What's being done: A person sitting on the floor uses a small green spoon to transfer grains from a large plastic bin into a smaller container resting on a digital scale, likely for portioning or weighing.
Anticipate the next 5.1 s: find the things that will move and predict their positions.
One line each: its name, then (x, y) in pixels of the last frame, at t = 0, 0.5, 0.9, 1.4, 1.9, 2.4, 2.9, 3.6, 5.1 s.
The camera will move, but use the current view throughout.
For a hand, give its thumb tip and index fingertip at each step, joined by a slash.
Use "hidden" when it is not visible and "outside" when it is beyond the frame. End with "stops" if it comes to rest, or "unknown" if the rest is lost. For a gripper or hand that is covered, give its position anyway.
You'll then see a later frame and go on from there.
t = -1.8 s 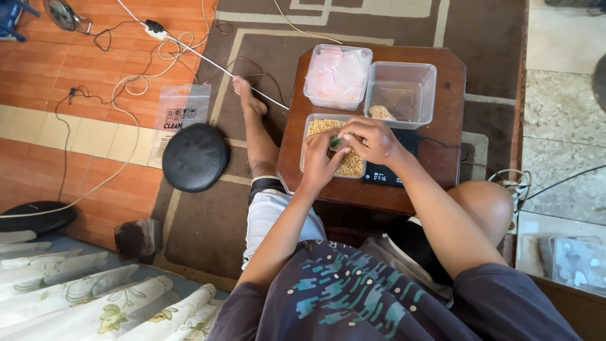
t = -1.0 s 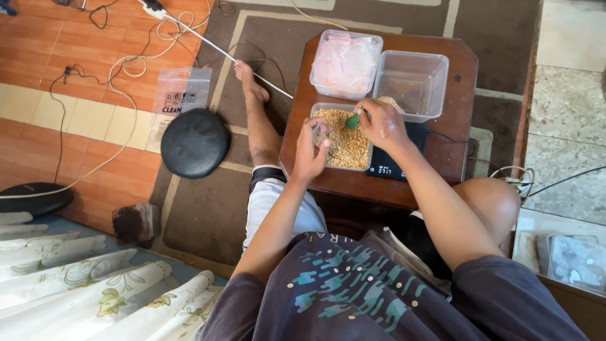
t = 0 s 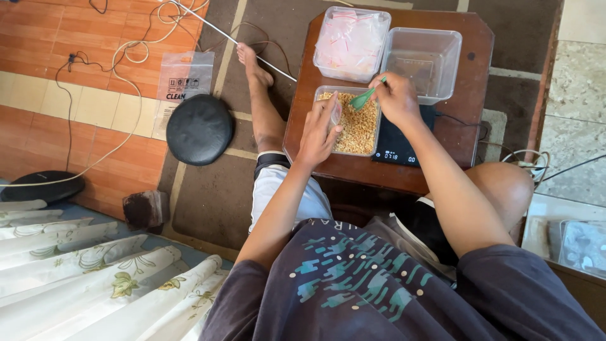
left hand: (341, 126)/(336, 92) (348, 128)/(342, 103) stops

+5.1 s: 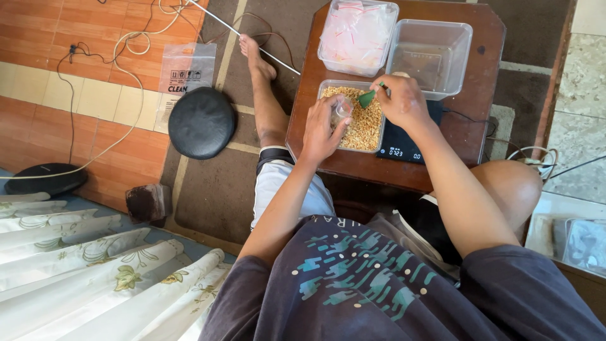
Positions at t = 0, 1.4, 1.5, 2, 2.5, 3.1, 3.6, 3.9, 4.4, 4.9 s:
small green plastic spoon: (369, 97) (375, 89) (371, 96) (374, 86) (372, 82) (379, 88) (379, 85) (370, 87) (375, 81) (378, 91)
right hand: (377, 89)/(373, 91) (385, 80)/(379, 81) (378, 88)/(374, 90) (390, 73)/(381, 74) (391, 72)/(382, 72) (392, 78)/(385, 80) (394, 73)/(386, 75) (387, 74)/(378, 76) (392, 73)/(383, 73) (389, 80)/(384, 82)

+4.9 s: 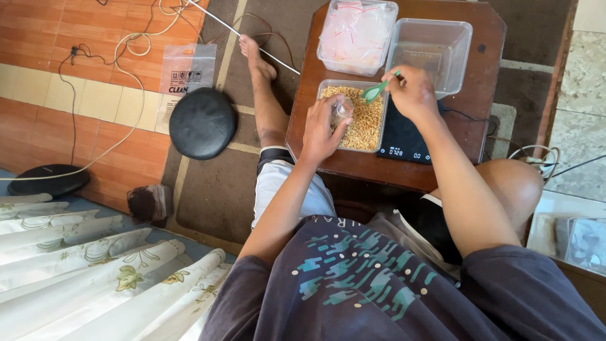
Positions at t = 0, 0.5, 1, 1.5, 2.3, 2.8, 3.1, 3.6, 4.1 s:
small green plastic spoon: (379, 89) (374, 84) (372, 88) (382, 82) (551, 131) (555, 135) (543, 137) (399, 112) (360, 96)
small clear plastic zip bag: (343, 109) (343, 108) (341, 109) (338, 109) (312, 74) (311, 52) (319, 75) (327, 79) (334, 75)
left hand: (352, 120)/(342, 96) (352, 118)/(341, 95) (352, 119)/(342, 97) (349, 120)/(338, 99) (303, 60)/(309, 37) (293, 19)/(325, 22) (323, 46)/(338, 57) (335, 62)/(350, 66) (344, 80)/(347, 68)
right hand: (390, 78)/(384, 80) (391, 73)/(382, 73) (390, 77)/(379, 78) (400, 80)/(390, 77) (578, 136)/(576, 135) (589, 143)/(586, 139) (582, 141)/(575, 138) (409, 115)/(412, 109) (368, 101)/(366, 96)

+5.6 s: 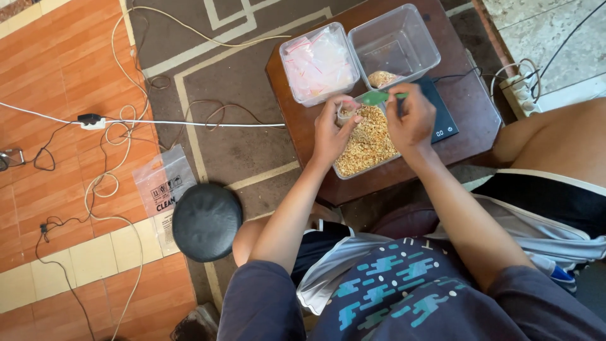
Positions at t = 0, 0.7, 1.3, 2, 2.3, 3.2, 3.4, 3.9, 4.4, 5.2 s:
small green plastic spoon: (381, 97) (377, 109) (380, 94) (373, 112) (373, 112) (389, 92) (380, 94) (374, 106) (373, 112) (377, 94)
right hand: (391, 97)/(389, 93) (387, 110)/(385, 107) (393, 90)/(391, 86) (381, 112)/(380, 109) (382, 111)/(379, 108) (405, 88)/(401, 86) (393, 92)/(390, 91) (385, 110)/(384, 105) (381, 111)/(378, 109) (388, 92)/(386, 92)

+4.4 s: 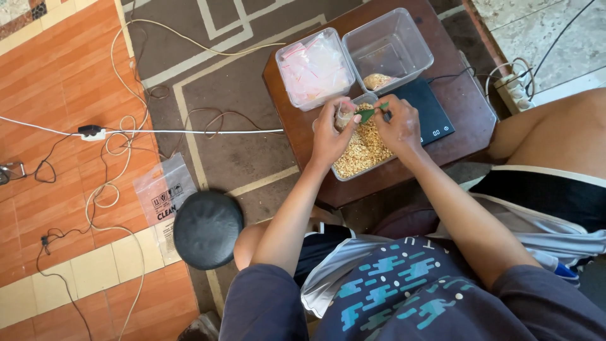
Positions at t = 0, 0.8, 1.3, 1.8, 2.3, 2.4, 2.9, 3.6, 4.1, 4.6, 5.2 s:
small green plastic spoon: (369, 113) (373, 95) (373, 105) (371, 113) (387, 93) (382, 90) (371, 94) (370, 114) (382, 105) (384, 91) (371, 93)
right hand: (377, 112)/(375, 110) (384, 93)/(381, 92) (383, 107)/(382, 103) (380, 112)/(378, 111) (401, 93)/(395, 89) (395, 90)/(392, 86) (382, 92)/(377, 91) (380, 115)/(375, 114) (394, 105)/(387, 103) (401, 89)/(393, 86) (386, 88)/(376, 90)

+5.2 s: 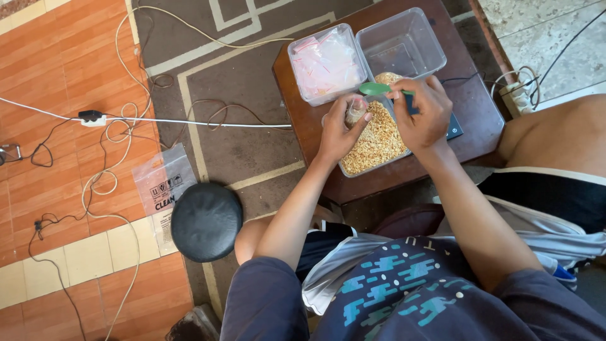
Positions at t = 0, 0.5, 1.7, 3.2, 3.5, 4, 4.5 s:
small green plastic spoon: (383, 89) (377, 113) (395, 87) (382, 109) (383, 110) (395, 89) (390, 89)
right hand: (398, 84)/(389, 86) (387, 113)/(384, 111) (412, 84)/(403, 80) (396, 108)/(390, 109) (397, 107)/(390, 108) (411, 85)/(403, 84) (404, 84)/(397, 85)

